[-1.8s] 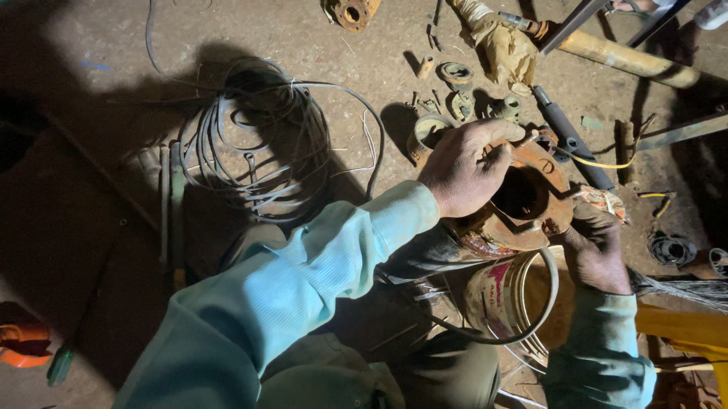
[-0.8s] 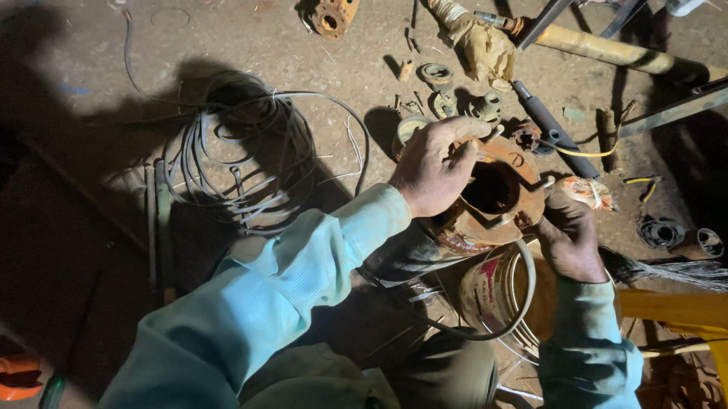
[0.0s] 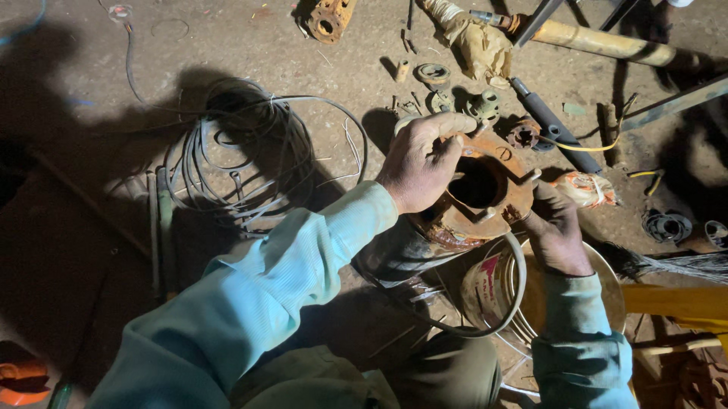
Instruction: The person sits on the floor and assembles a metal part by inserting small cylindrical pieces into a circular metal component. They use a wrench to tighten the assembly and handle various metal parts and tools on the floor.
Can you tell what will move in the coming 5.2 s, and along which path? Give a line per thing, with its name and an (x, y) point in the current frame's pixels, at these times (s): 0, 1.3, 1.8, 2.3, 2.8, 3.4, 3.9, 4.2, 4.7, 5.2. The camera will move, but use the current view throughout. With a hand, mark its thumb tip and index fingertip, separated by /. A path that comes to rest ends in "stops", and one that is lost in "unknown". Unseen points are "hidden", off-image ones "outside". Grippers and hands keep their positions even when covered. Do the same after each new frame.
left hand: (460, 137)/(472, 125) (460, 139)/(473, 126) (462, 143)/(473, 131) (459, 141)/(471, 132) (460, 141)/(471, 133) (453, 144)/(462, 143) (447, 147)/(441, 153) (460, 139)/(464, 132) (466, 140)/(478, 126) (454, 148)/(455, 149)
right hand: (514, 206)/(512, 187) (519, 207)/(511, 192) (511, 207)/(511, 199) (512, 208)/(512, 196) (515, 208)/(515, 190) (507, 214)/(505, 197) (519, 211)/(527, 196) (516, 209)/(514, 198) (518, 214)/(520, 188) (516, 216)/(516, 198)

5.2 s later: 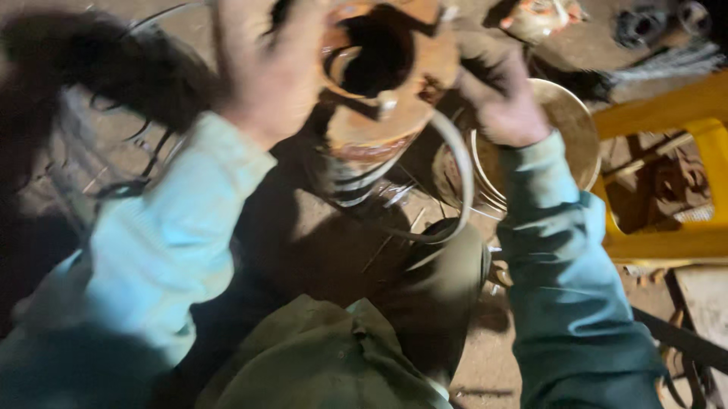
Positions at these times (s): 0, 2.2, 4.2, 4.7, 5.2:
right hand: (450, 72)/(444, 46) (432, 74)/(432, 43) unknown

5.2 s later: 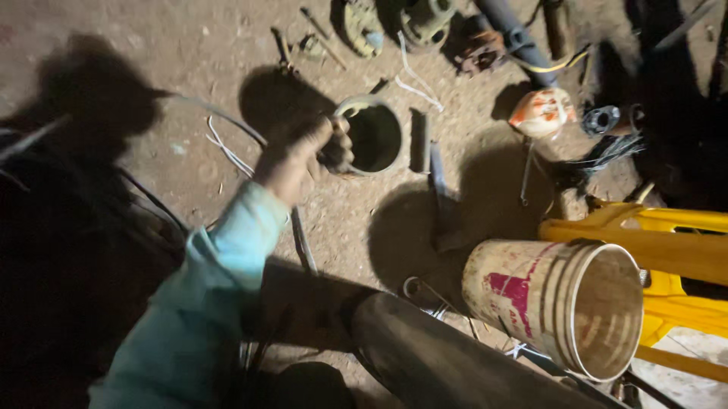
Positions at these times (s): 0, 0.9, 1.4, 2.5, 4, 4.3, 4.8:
small rusty hex nut: hidden outside (690, 394) hidden hidden hidden hidden

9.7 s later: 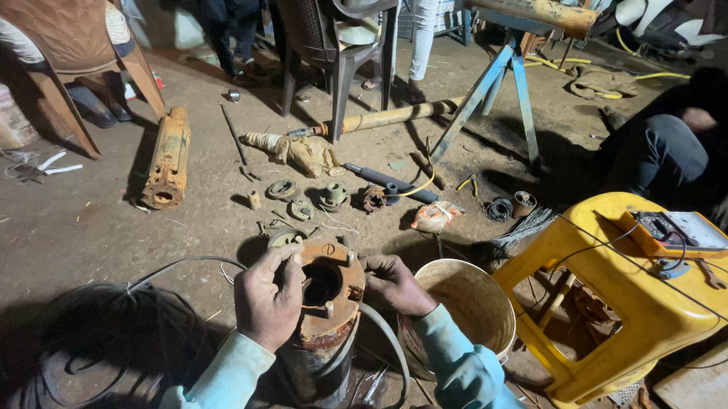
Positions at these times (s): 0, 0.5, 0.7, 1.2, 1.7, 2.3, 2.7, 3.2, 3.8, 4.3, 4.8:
left hand: (296, 257)/(300, 248) (295, 258)/(299, 249) (295, 257)/(299, 248) (295, 258)/(299, 248) (297, 258)/(300, 248) (297, 256)/(301, 246) (297, 256)/(301, 247) (298, 256)/(302, 248) (309, 268)/(314, 254) (319, 276)/(325, 256) (323, 272)/(332, 255)
right hand: (361, 279)/(357, 264) (360, 280)/(354, 267) (365, 275)/(368, 256) (362, 281)/(354, 269) (356, 279)/(351, 270) (365, 278)/(358, 267) (369, 276)/(368, 261) (367, 277)/(363, 266) (379, 277)/(371, 272) (382, 256)/(377, 251) (414, 268)/(415, 247)

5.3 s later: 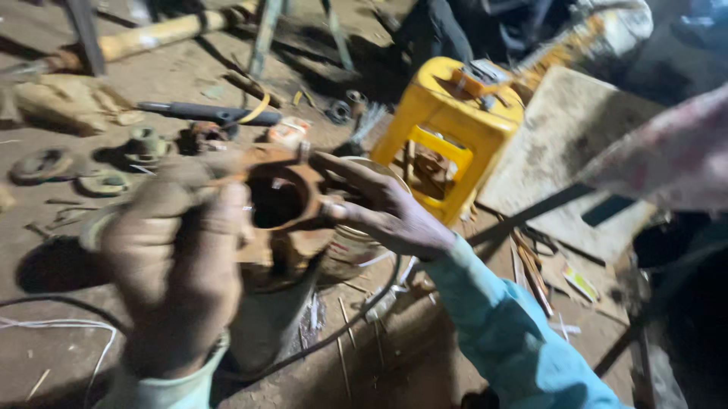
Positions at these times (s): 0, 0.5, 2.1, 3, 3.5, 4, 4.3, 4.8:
left hand: (232, 191)/(238, 172) (180, 210)/(186, 215) outside outside outside outside outside outside/(236, 388)
right hand: (334, 214)/(321, 160) (330, 249)/(304, 180) unknown

